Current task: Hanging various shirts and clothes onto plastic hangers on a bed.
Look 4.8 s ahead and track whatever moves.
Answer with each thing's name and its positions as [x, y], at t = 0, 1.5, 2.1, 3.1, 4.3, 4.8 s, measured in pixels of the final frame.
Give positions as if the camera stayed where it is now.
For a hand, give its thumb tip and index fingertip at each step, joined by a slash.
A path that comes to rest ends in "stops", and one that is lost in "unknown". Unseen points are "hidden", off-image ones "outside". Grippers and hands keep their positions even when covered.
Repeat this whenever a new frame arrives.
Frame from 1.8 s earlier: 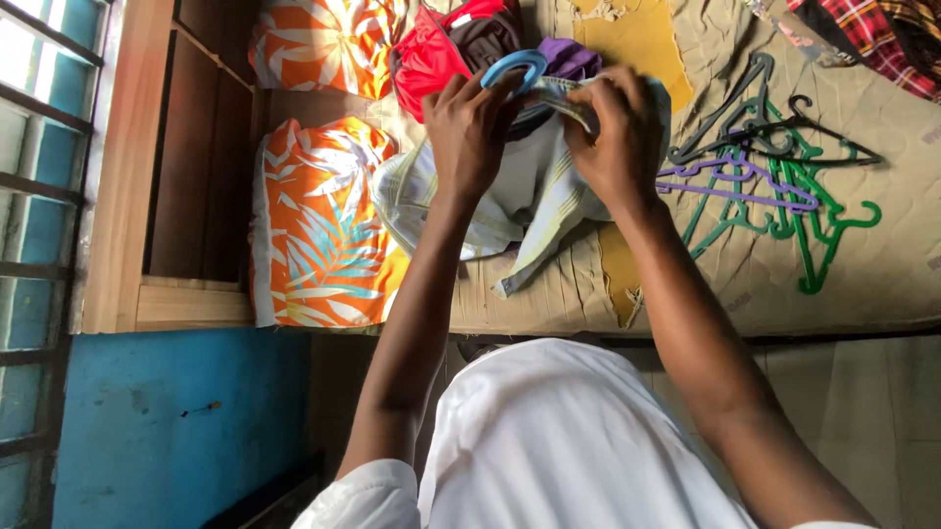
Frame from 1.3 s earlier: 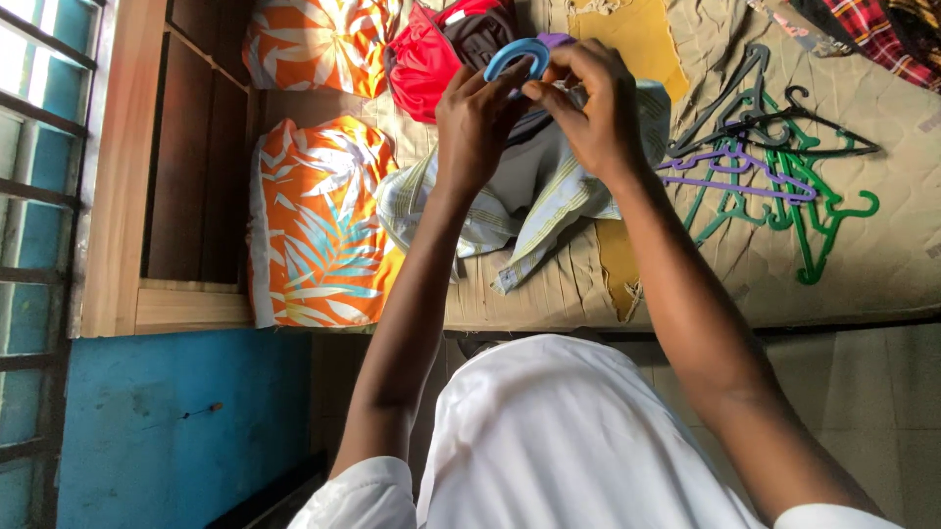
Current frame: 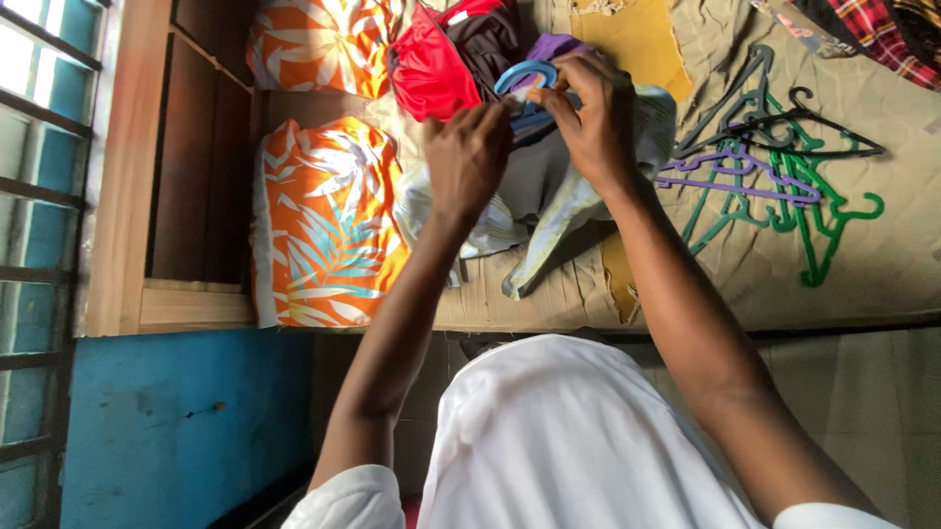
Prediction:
light blue striped shirt with grey inner layer: [541, 188] hidden [661, 175] [656, 165] [706, 176] [800, 205]
blue plastic hanger: [529, 91] hidden [701, 59] [697, 71] [781, 102] [905, 172]

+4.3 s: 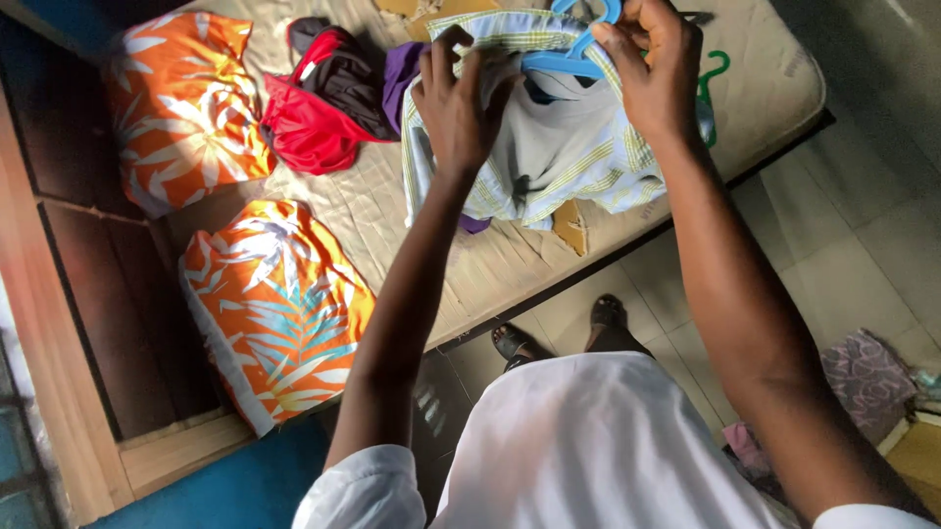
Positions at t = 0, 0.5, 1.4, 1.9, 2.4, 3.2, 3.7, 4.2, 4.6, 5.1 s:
light blue striped shirt with grey inner layer: [551, 140] [612, 120] [765, 183] [744, 171] [839, 47] outside outside outside outside outside
blue plastic hanger: [566, 59] [678, 61] [902, 64] outside outside outside outside outside outside outside
left hand: [510, 74]/[486, 37] [600, 25]/outside [905, 84]/[923, 27] outside outside outside outside outside outside outside

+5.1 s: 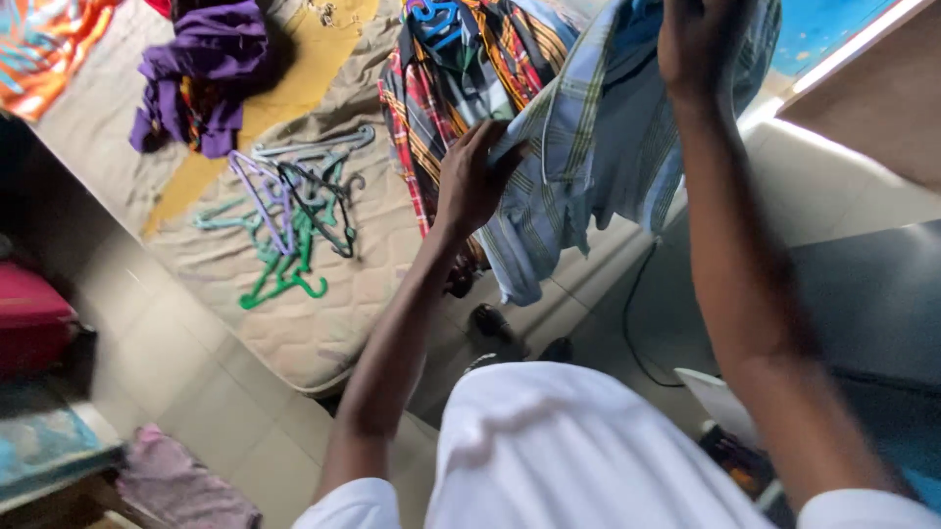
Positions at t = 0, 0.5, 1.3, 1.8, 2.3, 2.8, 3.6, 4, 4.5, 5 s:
light blue striped shirt with grey inner layer: [603, 154] [566, 136] [563, 171] [570, 162] [594, 135] stops
blue plastic hanger: [619, 30] outside [489, 17] [491, 22] outside outside hidden hidden hidden hidden
left hand: [527, 148]/[512, 132] [519, 46]/[504, 24] [501, 56]/[468, 48] [502, 54]/[471, 45] [476, 22]/[450, 21] [398, 143]/[372, 127] [218, 378]/[214, 340] [116, 356]/[127, 319] [7, 317]/[39, 268] outside/[5, 226]

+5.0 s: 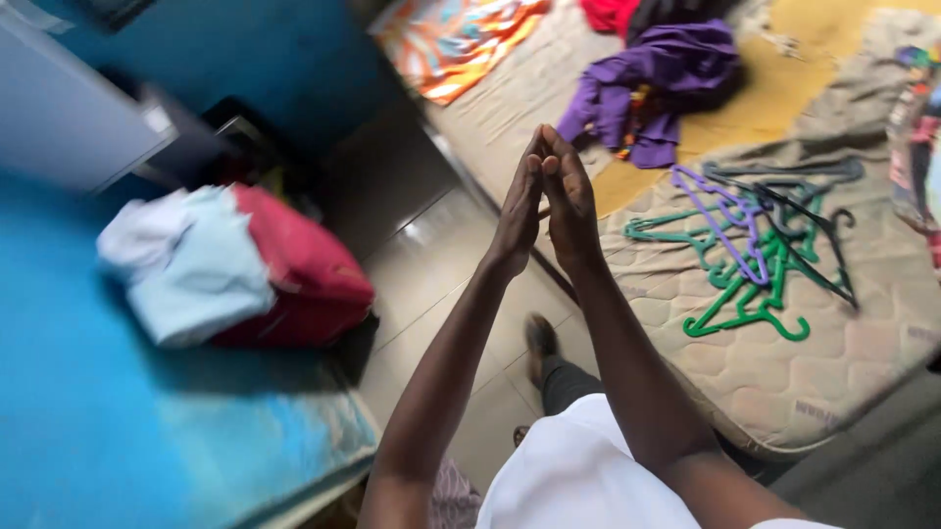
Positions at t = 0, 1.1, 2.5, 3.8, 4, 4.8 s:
purple garment: [654, 88] [654, 88] [623, 106] [553, 67] [531, 72] [478, 12]
multicoloured floral shirt: [635, 115] [635, 115] [635, 115] [563, 60] [563, 62] [598, 71]
left hand: [533, 161]/[541, 133] [511, 5]/[542, 9] [569, 44]/[568, 46] outside outside [611, 51]/[624, 43]
right hand: [551, 160]/[549, 128] [589, 45]/[598, 37] [551, 57]/[552, 53] [569, 37]/[602, 30] [602, 62]/[598, 66] [647, 27]/[654, 22]

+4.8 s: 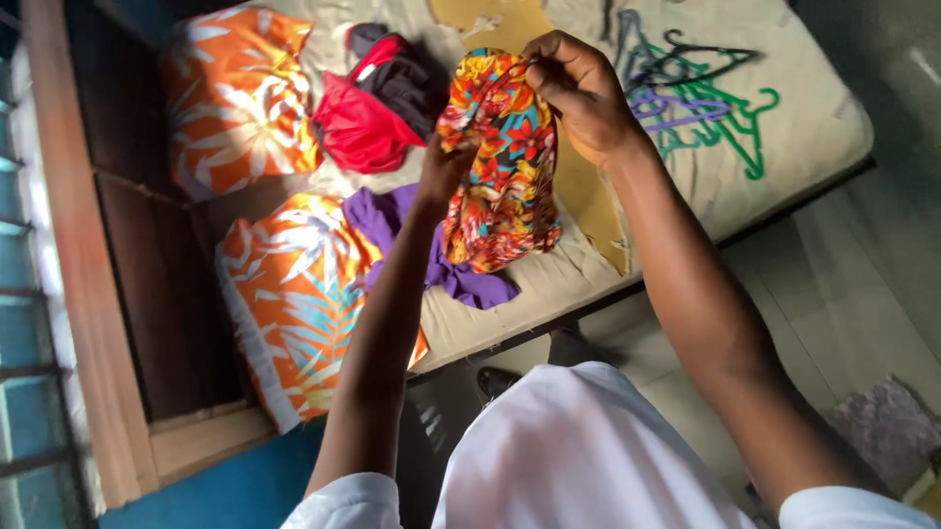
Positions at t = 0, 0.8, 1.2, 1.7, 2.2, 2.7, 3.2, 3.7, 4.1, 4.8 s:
multicoloured floral shirt: [500, 162] [455, 241] [460, 229] [465, 213] [471, 207] [469, 208] [462, 215] [459, 215] [470, 187] [375, 238]
purple plastic hanger: [679, 107] [679, 107] [679, 107] [582, 130] [546, 161] [497, 162] stops
teal plastic hanger: [673, 140] [673, 140] [673, 140] [673, 140] [673, 140] [673, 140] [576, 146] [511, 24] outside [469, 143]
left hand: [474, 146]/[468, 133] [407, 164]/[402, 166] [441, 164]/[437, 176] [447, 176]/[447, 187] [448, 180]/[450, 200] [438, 185]/[448, 201] [399, 187]/[406, 188] [431, 109]/[429, 113] [427, 148]/[407, 137] [253, 122]/[257, 147]
right hand: [531, 71]/[529, 62] [559, 187]/[563, 188] [561, 191]/[566, 190] [599, 162]/[614, 131] [583, 213]/[589, 202] [568, 196]/[574, 199] [595, 154]/[600, 164] [506, 122]/[515, 53] [486, 28]/outside [483, 152]/[473, 154]

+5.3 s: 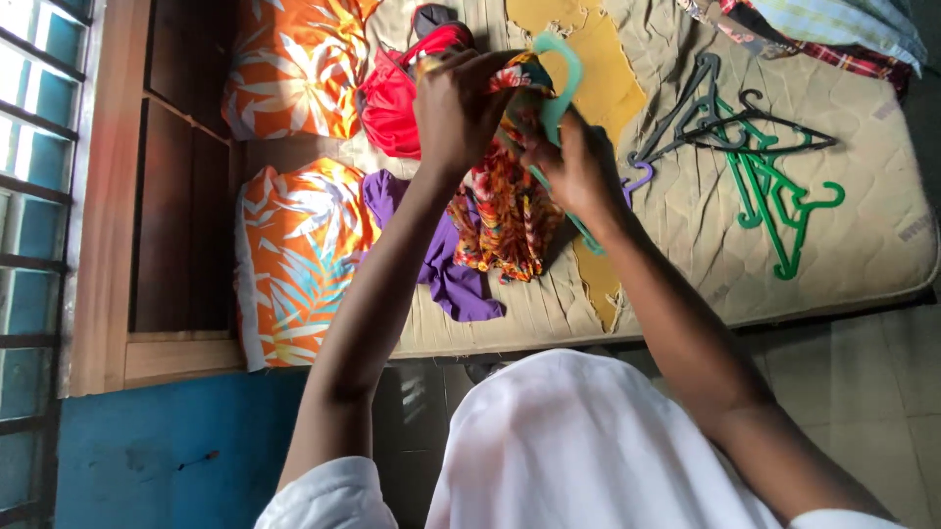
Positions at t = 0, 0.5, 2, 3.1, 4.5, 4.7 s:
multicoloured floral shirt: [503, 198] [517, 202] [539, 176] [620, 194] [686, 247] [632, 269]
teal plastic hanger: [547, 125] [551, 93] [495, 60] [680, 89] [758, 131] [621, 180]
left hand: [513, 88]/[512, 55] [571, 127]/[559, 98] [510, 66]/[508, 62] [558, 141]/[561, 125] [513, 248]/[521, 244] [469, 264]/[477, 262]
right hand: [538, 139]/[557, 99] [557, 147]/[558, 107] [600, 190]/[591, 155] [686, 55]/[675, 75] [848, 101]/[812, 130] [711, 135]/[704, 157]

